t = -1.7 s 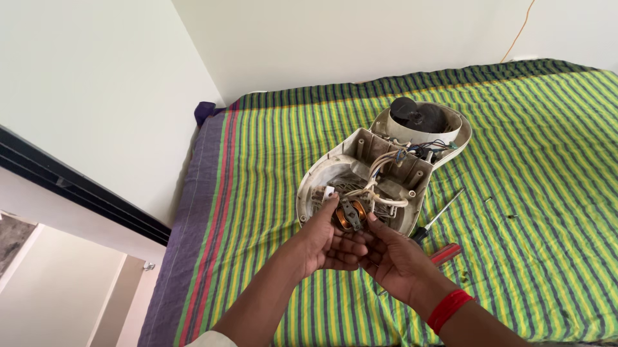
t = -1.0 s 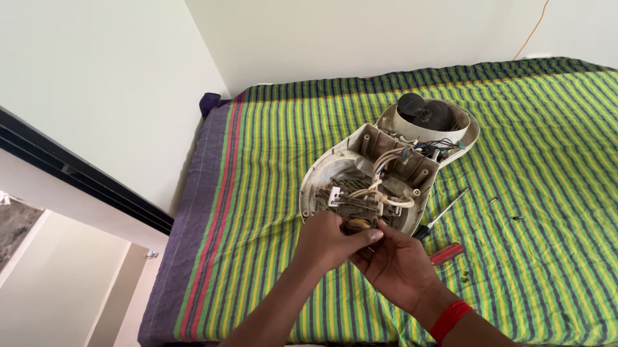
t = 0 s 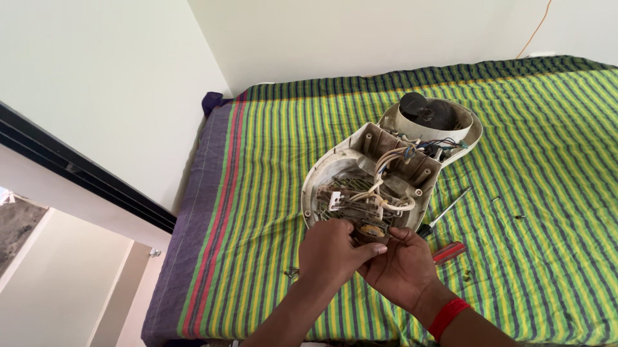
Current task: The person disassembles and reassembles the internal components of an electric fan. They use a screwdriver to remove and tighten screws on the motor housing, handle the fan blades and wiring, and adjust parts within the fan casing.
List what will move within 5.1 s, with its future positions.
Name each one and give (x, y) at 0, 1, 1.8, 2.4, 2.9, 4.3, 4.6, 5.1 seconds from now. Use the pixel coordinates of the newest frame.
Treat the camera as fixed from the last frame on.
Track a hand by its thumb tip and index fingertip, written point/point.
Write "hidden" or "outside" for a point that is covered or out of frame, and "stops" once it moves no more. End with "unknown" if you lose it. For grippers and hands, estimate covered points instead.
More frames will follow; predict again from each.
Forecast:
small fan motor with copper coils: (371, 234) (365, 232) (356, 234) (344, 223) (337, 210) (445, 194) (453, 206) (458, 231)
heating element frame with white wires: (362, 204) (362, 204) (362, 204) (356, 203) (352, 191) (467, 159) (487, 178) (482, 196)
left hand: (386, 251)/(354, 248) (380, 234)/(357, 226) (365, 224)/(365, 231) (368, 225)/(361, 225) (365, 216)/(353, 208) (474, 206)/(441, 182) (481, 220)/(444, 191) (482, 247)/(457, 215)
right hand: (389, 228)/(359, 220) (383, 221)/(369, 223) (376, 244)/(361, 227) (384, 230)/(403, 195) (379, 196)/(379, 188) (514, 196)/(500, 198) (494, 231)/(483, 225) (467, 257)/(459, 245)

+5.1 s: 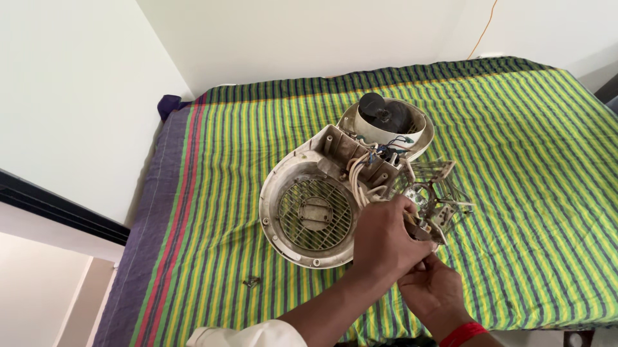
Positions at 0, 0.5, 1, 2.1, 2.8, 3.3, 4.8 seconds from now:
small fan motor with copper coils: (416, 227) (413, 229) (404, 226) (383, 214) (388, 217) (391, 218) (398, 214)
heating element frame with white wires: (430, 196) (425, 195) (426, 191) (399, 185) stops
left hand: (433, 244)/(410, 214) (429, 248)/(409, 215) (422, 242)/(402, 211) (398, 234)/(381, 194) (385, 205)/(380, 196) (385, 211)/(382, 200) (392, 216)/(395, 195)
right hand: (428, 251)/(420, 240) (418, 243)/(406, 238) (432, 234)/(418, 231) (410, 221)/(397, 216) (409, 221)/(396, 222) (402, 228)/(394, 218) (416, 220)/(412, 208)

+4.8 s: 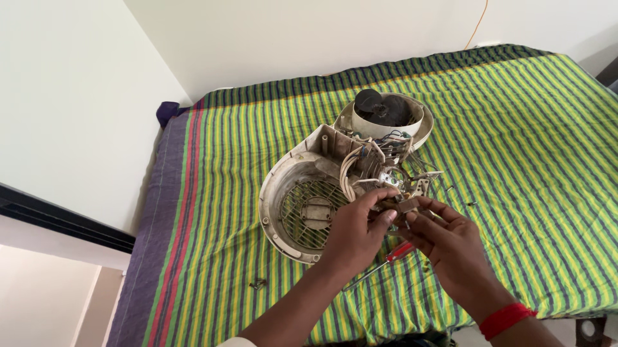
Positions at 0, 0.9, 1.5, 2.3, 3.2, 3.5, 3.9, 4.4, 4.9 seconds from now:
small fan motor with copper coils: (401, 209) (410, 205) (412, 206) (411, 208) (408, 207) (398, 203) (392, 193) stops
left hand: (395, 212)/(397, 191) (417, 219)/(405, 189) (405, 199)/(409, 193) (405, 202)/(408, 193) (417, 217)/(405, 192) (411, 214)/(398, 187) (398, 208)/(385, 179) stops
right hand: (420, 215)/(415, 203) (436, 202)/(421, 206) (438, 204)/(421, 205) (434, 204)/(418, 204) (433, 206)/(417, 206) (433, 202)/(419, 202) (421, 191)/(409, 194) (429, 237)/(437, 238) (402, 245)/(418, 240)

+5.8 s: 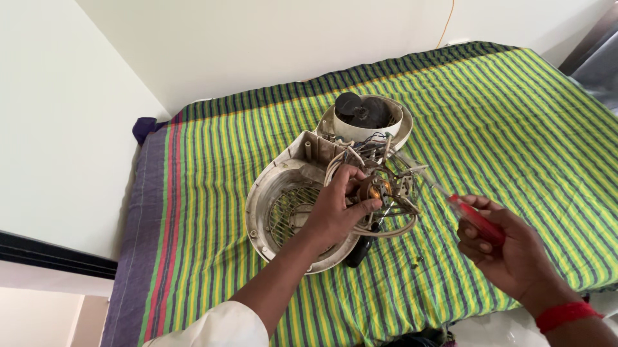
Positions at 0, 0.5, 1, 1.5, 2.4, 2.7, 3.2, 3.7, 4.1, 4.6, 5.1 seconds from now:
red-handled screwdriver: (454, 201) (457, 215) (455, 228) (455, 227) (459, 223) (464, 217) (461, 223) (463, 216) stops
right hand: (482, 209)/(469, 204) (477, 220)/(457, 216) (477, 235)/(456, 230) (484, 236)/(465, 233) (493, 222)/(487, 258) (486, 218)/(475, 218) (491, 217)/(476, 237) (480, 230)/(483, 213) (486, 224)/(488, 215) (498, 215)/(492, 226) (486, 229)/(493, 216)

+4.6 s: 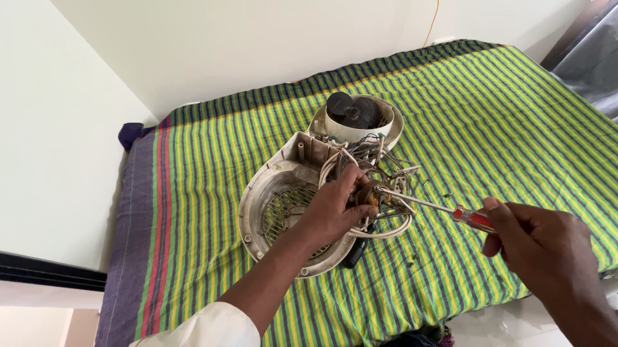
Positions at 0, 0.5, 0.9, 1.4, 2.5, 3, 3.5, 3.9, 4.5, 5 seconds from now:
right hand: (491, 210)/(485, 222) (480, 224)/(485, 211) (481, 228)/(483, 214) (489, 217)/(479, 213) (475, 226)/(483, 200) (482, 221)/(491, 203) (487, 215)/(485, 205) (481, 218)/(488, 193) (473, 217)/(487, 190) (481, 211)/(489, 190)

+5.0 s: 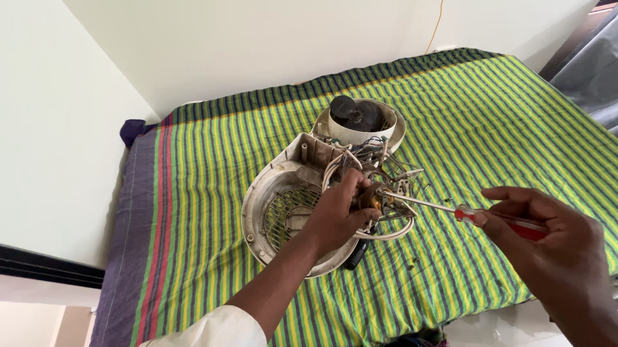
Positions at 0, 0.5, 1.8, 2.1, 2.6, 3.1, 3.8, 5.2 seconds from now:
right hand: (481, 215)/(490, 195) (490, 212)/(488, 209) (492, 209)/(485, 201) (477, 224)/(487, 197) (480, 225)/(491, 197) (486, 217)/(489, 199) (479, 223)/(494, 199) (478, 220)/(486, 200)

